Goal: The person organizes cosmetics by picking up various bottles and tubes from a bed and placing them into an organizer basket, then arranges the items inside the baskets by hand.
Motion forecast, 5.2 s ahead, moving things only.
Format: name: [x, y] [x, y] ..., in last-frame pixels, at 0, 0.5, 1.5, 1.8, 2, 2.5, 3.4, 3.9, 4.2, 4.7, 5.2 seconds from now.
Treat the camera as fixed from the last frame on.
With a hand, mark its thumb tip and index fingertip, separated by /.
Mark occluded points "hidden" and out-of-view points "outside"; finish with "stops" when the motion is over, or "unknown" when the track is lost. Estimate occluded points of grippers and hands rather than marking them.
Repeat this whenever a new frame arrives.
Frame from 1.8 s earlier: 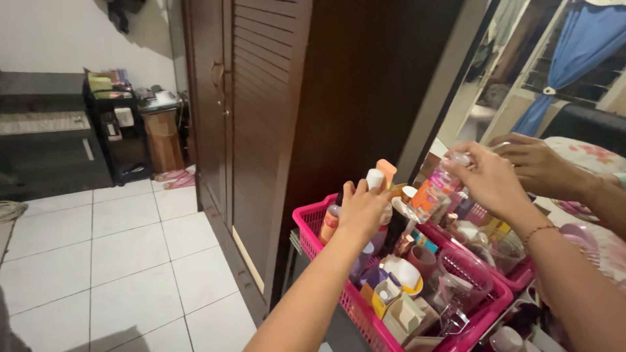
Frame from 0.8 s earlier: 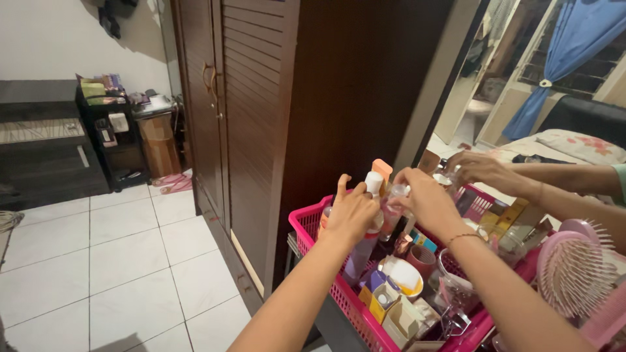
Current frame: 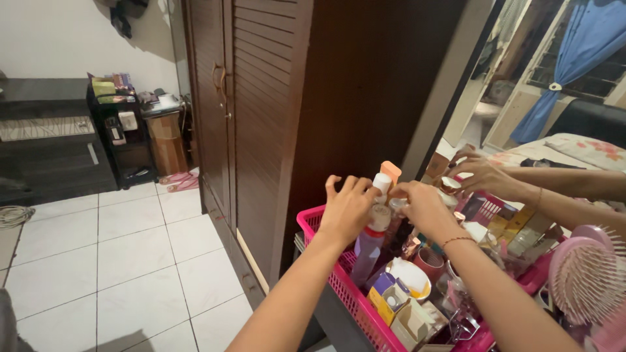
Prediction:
white sunscreen tube with purple cap: hidden hidden outside outside outside outside [86, 309] [311, 206] [419, 193] [435, 230] [408, 224]
left hand: [367, 206]/[377, 191] [297, 190]/[287, 200] outside outside outside outside outside [262, 269]/[259, 240] [355, 265]/[360, 247] [364, 292]/[375, 284] [362, 304]/[372, 290]
right hand: [400, 212]/[394, 196] [336, 172]/[344, 184] outside outside outside outside [42, 298]/[56, 289] [314, 188]/[314, 182] [430, 179]/[428, 169] [443, 215]/[443, 206] [420, 212]/[422, 201]

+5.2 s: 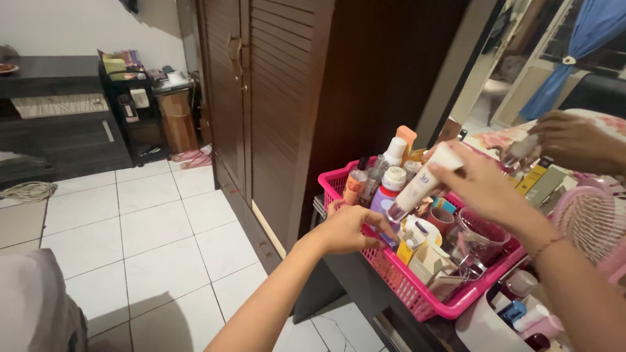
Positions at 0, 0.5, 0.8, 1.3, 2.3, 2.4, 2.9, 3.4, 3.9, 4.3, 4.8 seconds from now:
white sunscreen tube with purple cap: [424, 183] [393, 215] [389, 216] [392, 218] [386, 223] hidden hidden hidden hidden hidden hidden
left hand: [381, 253]/[390, 242] [359, 230]/[367, 212] [360, 230]/[365, 213] [358, 230]/[363, 211] [311, 222]/[315, 201] [277, 218]/[283, 198] outside outside outside outside outside
right hand: [436, 171]/[437, 162] [393, 212]/[386, 212] [392, 202]/[387, 202] [387, 206]/[388, 198] [356, 178]/[362, 177] [323, 181]/[327, 176] [49, 291]/[52, 286] outside outside outside outside

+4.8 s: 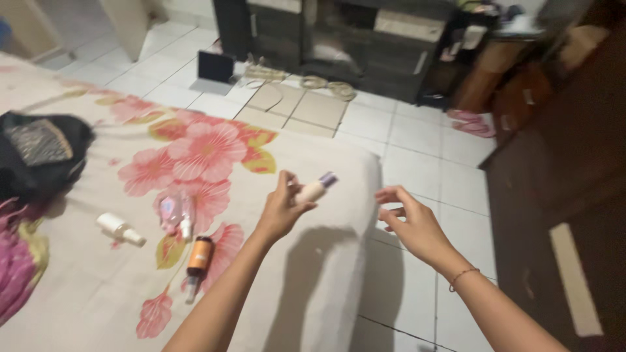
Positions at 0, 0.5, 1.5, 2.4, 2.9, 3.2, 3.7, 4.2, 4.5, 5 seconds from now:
beige foundation bottle with purple cap: [315, 190] outside hidden hidden outside outside hidden hidden hidden hidden
left hand: [316, 203]/[295, 181] outside outside outside outside outside outside outside outside outside
right hand: [380, 210]/[376, 198] outside unknown

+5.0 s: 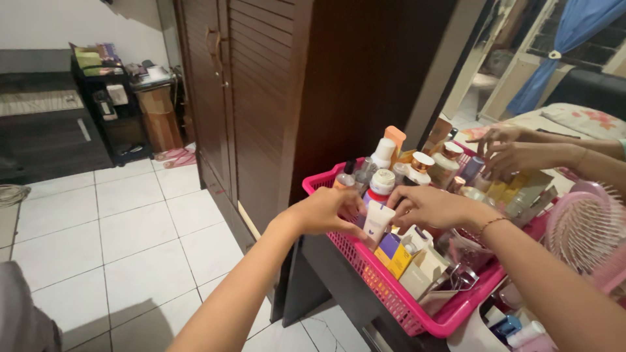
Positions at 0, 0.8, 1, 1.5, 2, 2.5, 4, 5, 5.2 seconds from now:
dark spray bottle with orange label: hidden outside outside outside outside outside [357, 195] [348, 202] [348, 202]
left hand: [363, 237]/[359, 213] outside outside outside outside outside [315, 189]/[322, 176] [281, 180]/[283, 172] [229, 182]/[215, 189]
right hand: [399, 221]/[392, 212] [32, 273]/[39, 266] outside outside outside outside [365, 181]/[369, 169] [334, 168]/[341, 162] [267, 171]/[276, 176]

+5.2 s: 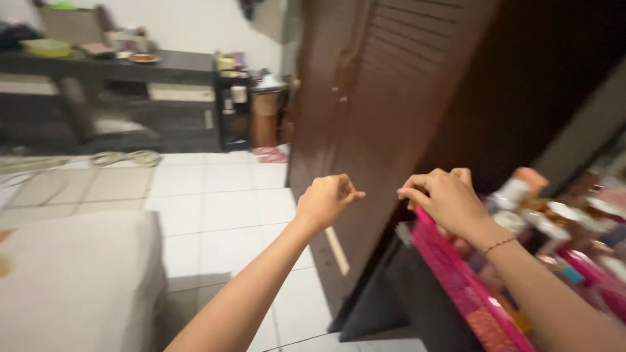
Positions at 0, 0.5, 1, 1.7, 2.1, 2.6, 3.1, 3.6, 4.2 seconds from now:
small clear pink bottle with pink cap: outside outside outside outside outside outside [275, 217] [480, 202] [453, 220]
left hand: [363, 195]/[347, 198] [85, 240]/[85, 238] outside outside outside outside [275, 193]/[276, 183] [426, 225]/[428, 206] [428, 219]/[431, 208]
right hand: [401, 194]/[406, 200] [153, 250]/[149, 242] outside outside outside [20, 295]/[31, 253] [285, 217]/[285, 196] [476, 199]/[488, 186] [455, 214]/[454, 208]

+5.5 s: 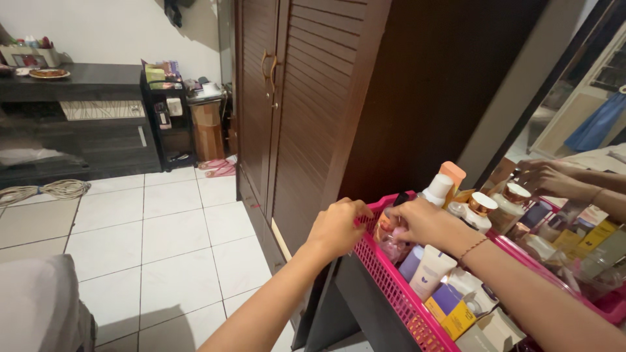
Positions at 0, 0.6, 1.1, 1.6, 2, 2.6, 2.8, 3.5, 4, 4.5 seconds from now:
left hand: [363, 227]/[368, 217] [378, 229]/[384, 219] [373, 226]/[385, 217] [339, 221]/[347, 210] [153, 233]/[159, 223] outside outside outside outside outside
right hand: [398, 237]/[399, 226] [421, 242]/[419, 238] [422, 245]/[418, 237] [427, 223]/[417, 205] [220, 234]/[217, 205] outside outside outside outside outside

